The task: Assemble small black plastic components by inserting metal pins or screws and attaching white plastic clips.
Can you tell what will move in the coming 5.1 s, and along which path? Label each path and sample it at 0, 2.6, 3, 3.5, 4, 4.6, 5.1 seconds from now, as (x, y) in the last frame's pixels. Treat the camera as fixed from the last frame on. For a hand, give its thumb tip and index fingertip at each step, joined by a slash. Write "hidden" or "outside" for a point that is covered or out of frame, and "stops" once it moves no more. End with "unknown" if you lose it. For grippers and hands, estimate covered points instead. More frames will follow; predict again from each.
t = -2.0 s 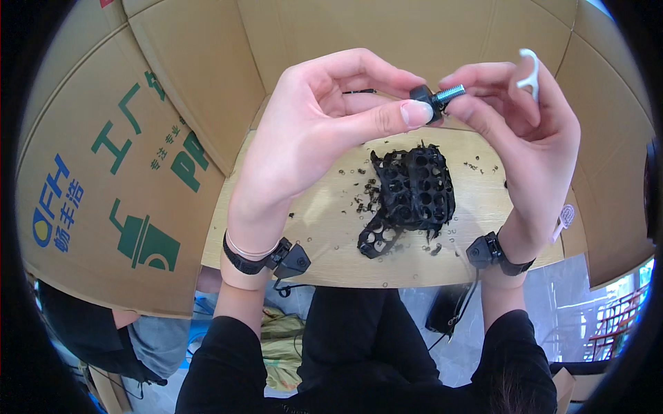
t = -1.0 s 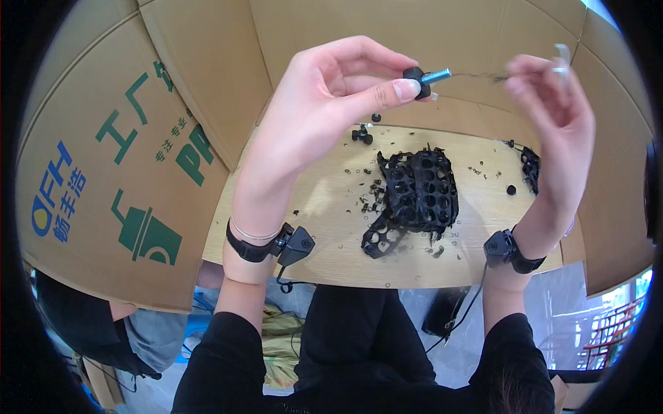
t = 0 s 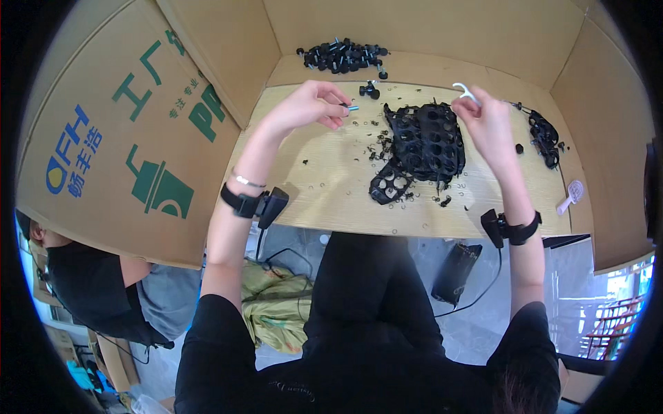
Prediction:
white plastic floss pick: (466, 93) hidden (487, 293) hidden hidden (460, 165) (462, 180)

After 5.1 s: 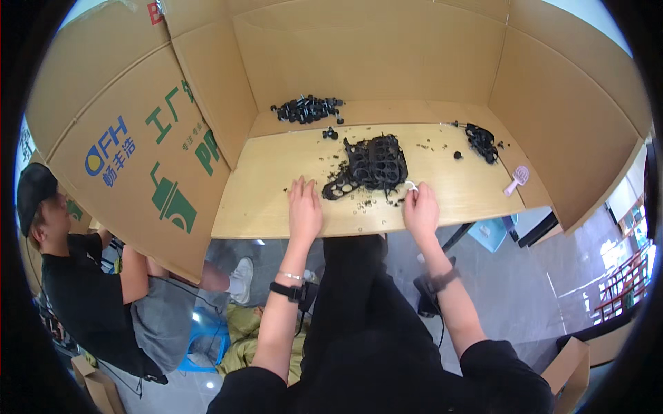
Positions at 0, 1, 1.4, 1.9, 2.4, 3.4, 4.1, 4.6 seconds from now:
white plastic floss pick: (412, 186) (410, 186) (408, 184) (432, 159) (359, 131) (364, 135) stops
left hand: (319, 193)/(313, 180) (322, 197)/(327, 185) (321, 199)/(325, 182) (327, 188)/(329, 171) (310, 146)/(317, 147) (331, 143)/(329, 127) (331, 143)/(328, 133) (326, 141)/(324, 133)
right hand: (412, 192)/(417, 195) (411, 192)/(415, 195) (406, 191)/(411, 191) (417, 171)/(427, 167) (355, 139)/(364, 132) (363, 141)/(366, 130) stops

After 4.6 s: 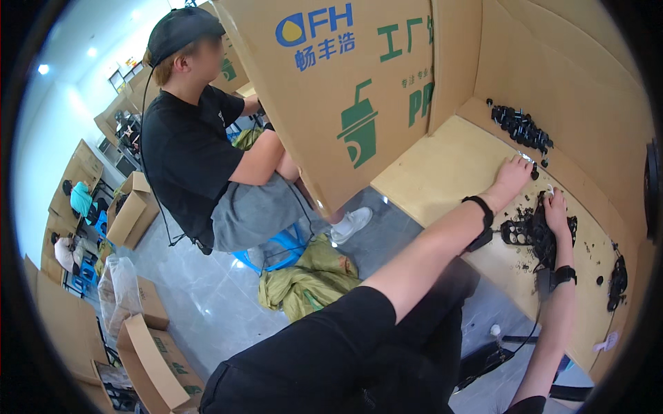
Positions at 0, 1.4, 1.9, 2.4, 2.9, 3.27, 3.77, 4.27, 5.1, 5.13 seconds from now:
white plastic floss pick: (550, 191) (580, 179) (577, 181) (576, 177) (574, 174) (577, 175) (577, 176) (576, 175) (582, 176) (582, 176)
left hand: (521, 173)/(524, 164) (562, 182)/(561, 177) (561, 177)/(561, 174) (557, 173)/(558, 168) (559, 169)/(557, 170) (559, 160)/(559, 159) (558, 170)/(560, 164) (562, 170)/(562, 166) (564, 166)/(567, 162) (564, 166)/(566, 162)
right hand: (547, 197)/(554, 188) (570, 175)/(565, 184) (569, 174)/(563, 186) (567, 170)/(559, 180) (564, 172)/(566, 186) (563, 173)/(566, 181) (565, 172)/(563, 177) (567, 173)/(561, 175) (575, 173)/(566, 174) (575, 174)/(567, 174)

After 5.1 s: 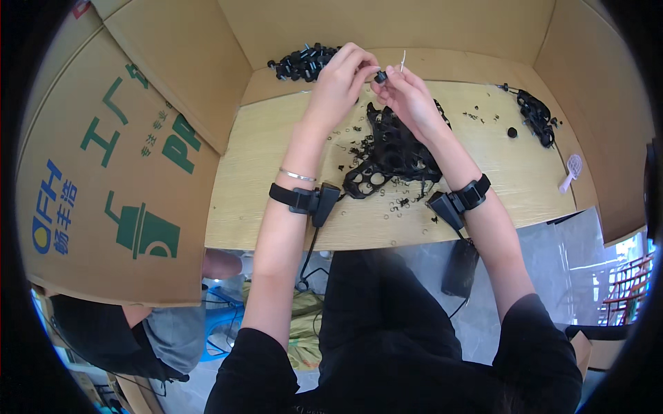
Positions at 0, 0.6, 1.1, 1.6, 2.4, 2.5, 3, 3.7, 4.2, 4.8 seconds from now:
white plastic floss pick: (403, 61) (413, 54) (398, 62) (386, 71) (401, 63) (421, 62) (463, 68) (499, 106) (500, 125) (457, 194)
black-headed threaded bolt: (380, 76) (392, 61) (376, 79) (372, 86) (381, 90) (388, 90) (432, 93) (445, 118) (454, 141) (411, 214)
left hand: (371, 69)/(371, 63) (365, 59)/(360, 60) (371, 69)/(367, 77) (373, 79)/(369, 91) (376, 77)/(374, 87) (393, 71)/(389, 82) (420, 78)/(420, 94) (444, 161)/(437, 129) (446, 168)/(440, 164) (417, 232)/(409, 206)
right hand: (391, 66)/(381, 74) (406, 56)/(399, 64) (372, 77)/(391, 82) (377, 85)/(379, 83) (385, 85)/(381, 81) (403, 83)/(402, 75) (433, 101)/(444, 78) (466, 129)/(484, 126) (456, 153)/(464, 126) (429, 201)/(427, 212)

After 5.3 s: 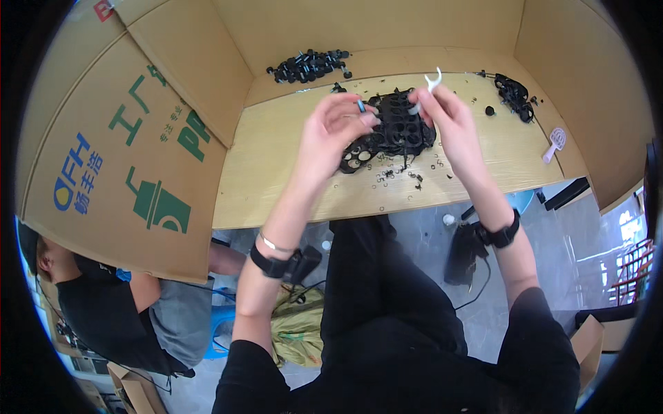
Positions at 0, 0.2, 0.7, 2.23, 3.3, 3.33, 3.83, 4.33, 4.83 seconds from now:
white plastic floss pick: (432, 84) (418, 60) (391, 97) (399, 99) (400, 90) (400, 91) (386, 109) (381, 109) (386, 106)
black-headed threaded bolt: (365, 112) (366, 106) (357, 104) (372, 108) (369, 112) (369, 113) (376, 121) stops
left hand: (367, 119)/(365, 99) (359, 101)/(370, 94) (361, 104)/(366, 100) (364, 111)/(375, 104) (361, 102)/(370, 109) (362, 103)/(369, 110) (373, 120)/(371, 120) (377, 135)/(369, 127) (379, 132)/(369, 124)
right hand: (421, 95)/(413, 104) (404, 67)/(396, 66) (383, 101)/(379, 96) (389, 105)/(383, 99) (377, 115)/(392, 105) (378, 115)/(393, 106) (383, 123)/(393, 114) (386, 121)/(386, 112) (389, 118)/(382, 105)

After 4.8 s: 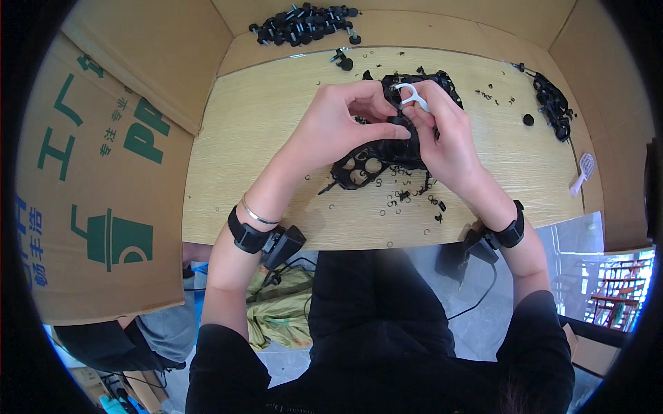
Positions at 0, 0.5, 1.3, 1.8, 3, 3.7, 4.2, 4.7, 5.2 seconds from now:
white plastic floss pick: (414, 97) (449, 85) outside outside outside outside hidden hidden hidden
black-headed threaded bolt: (400, 119) (399, 106) outside hidden hidden hidden hidden outside hidden
left hand: (399, 136)/(386, 121) (396, 122)/(390, 103) outside outside outside outside outside unknown
right hand: (415, 114)/(409, 96) (424, 105)/(422, 90) outside outside outside outside outside unknown

